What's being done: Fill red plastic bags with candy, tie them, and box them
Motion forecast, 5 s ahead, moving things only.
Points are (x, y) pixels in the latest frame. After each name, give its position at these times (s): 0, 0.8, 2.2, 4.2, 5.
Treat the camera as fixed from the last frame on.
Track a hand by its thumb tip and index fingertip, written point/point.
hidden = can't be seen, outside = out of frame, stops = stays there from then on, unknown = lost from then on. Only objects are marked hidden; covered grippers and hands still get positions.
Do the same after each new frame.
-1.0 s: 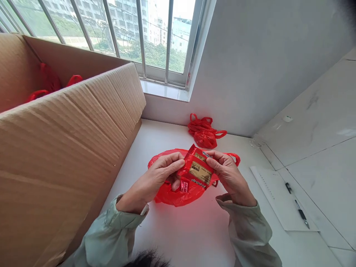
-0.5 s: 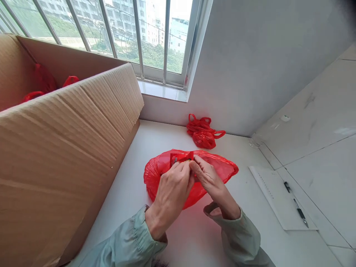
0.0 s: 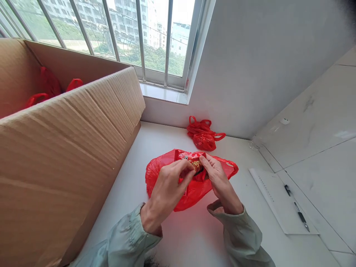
red and gold snack packet: (192, 162) (191, 167) (187, 176) hidden hidden
left hand: (191, 170)/(191, 175) (192, 170)/(189, 168) (154, 179)/(164, 183) (197, 194)/(197, 205) (187, 172)/(189, 171)
right hand: (199, 155)/(199, 166) (201, 156)/(200, 164) (193, 164)/(200, 174) unknown

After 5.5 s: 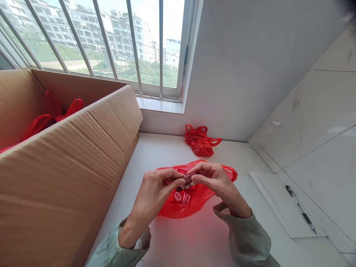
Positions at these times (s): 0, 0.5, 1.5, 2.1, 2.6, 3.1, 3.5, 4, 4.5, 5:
left hand: (186, 179)/(189, 182) (189, 176)/(191, 176) (178, 176)/(193, 170) (187, 173)/(185, 181) (188, 177)/(187, 181) (189, 175)/(191, 175) (192, 178)/(191, 181) (191, 180)/(191, 183) (191, 177)/(191, 180) (193, 185)/(191, 180)
right hand: (191, 177)/(188, 176) (194, 170)/(193, 176) (195, 164)/(190, 169) (193, 171)/(193, 175) (194, 170)/(193, 176) (193, 172)/(192, 176) (192, 174)/(192, 180) (191, 174)/(191, 180) (192, 168)/(194, 177) (195, 167)/(198, 177)

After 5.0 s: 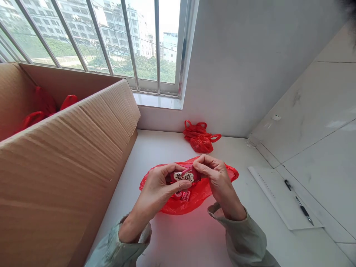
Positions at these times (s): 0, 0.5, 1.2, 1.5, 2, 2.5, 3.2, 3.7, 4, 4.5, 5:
red plastic bag: (189, 197) (189, 197) (189, 197) (189, 197) (184, 188) (188, 189) (184, 201) (185, 212) (179, 191) (182, 183) (182, 168)
maroon candy packet with white label: (185, 176) (188, 173) (189, 170) (195, 179) (183, 174) hidden hidden hidden hidden hidden hidden
left hand: (193, 182)/(190, 177) (193, 181)/(191, 170) (187, 176)/(189, 177) (172, 179)/(174, 175) (151, 181)/(156, 190) (161, 187)/(165, 190) (151, 147)/(154, 150) (166, 156)/(156, 135) (166, 163)/(144, 132) (175, 145)/(164, 146) unknown
right hand: (194, 164)/(198, 173) (193, 168)/(197, 175) (193, 167)/(193, 169) (194, 178)/(196, 181) (181, 174)/(177, 169) unknown

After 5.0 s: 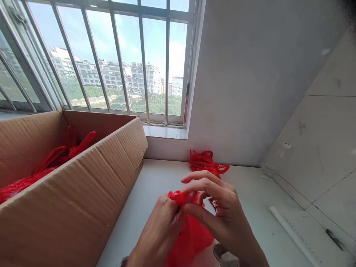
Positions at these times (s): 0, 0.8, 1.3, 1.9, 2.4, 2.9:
red plastic bag: (189, 234) (166, 224) (183, 218) (182, 231) (190, 196) (194, 203)
right hand: (186, 201)/(181, 195) (188, 213)/(182, 218) (185, 180)/(174, 182) (194, 177)/(194, 187) unknown

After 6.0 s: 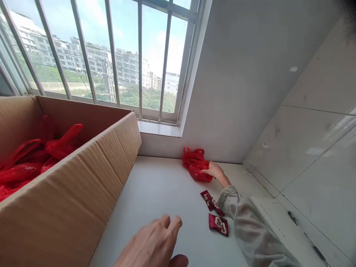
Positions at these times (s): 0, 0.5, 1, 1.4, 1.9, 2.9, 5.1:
red plastic bag: (200, 172) (193, 190) (180, 217) (184, 221) (182, 206) (190, 201) (170, 198)
right hand: (203, 167)/(206, 164) (200, 183)/(199, 181) (197, 201)/(192, 202) (192, 209)/(189, 210) (213, 203)/(213, 208) (205, 187)/(201, 176) (208, 193)/(195, 184)

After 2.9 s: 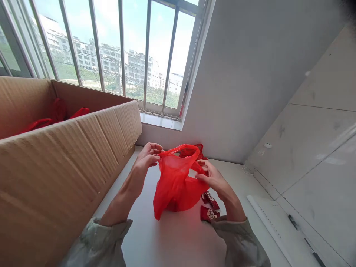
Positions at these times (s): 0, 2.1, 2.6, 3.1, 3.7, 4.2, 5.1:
red plastic bag: (178, 184) (159, 180) (168, 193) (179, 201) stops
pink Dove chocolate packet: hidden hidden (180, 186) (184, 179) (185, 173) (191, 177) (189, 196)
dark red packet with yellow label: hidden hidden hidden (175, 190) (182, 185) (174, 187) (175, 181)
left hand: (162, 156)/(163, 152) (179, 195)/(190, 201) (167, 213)/(172, 229) (159, 202)/(166, 213) (174, 195)/(177, 190) (167, 187)/(164, 191) (170, 184)/(166, 187)
right hand: (198, 176)/(195, 166) (199, 181)/(188, 173) (195, 195)/(192, 194) (194, 189)/(189, 190) (187, 186)/(185, 183) (195, 182)/(204, 187) (200, 189)/(188, 189)

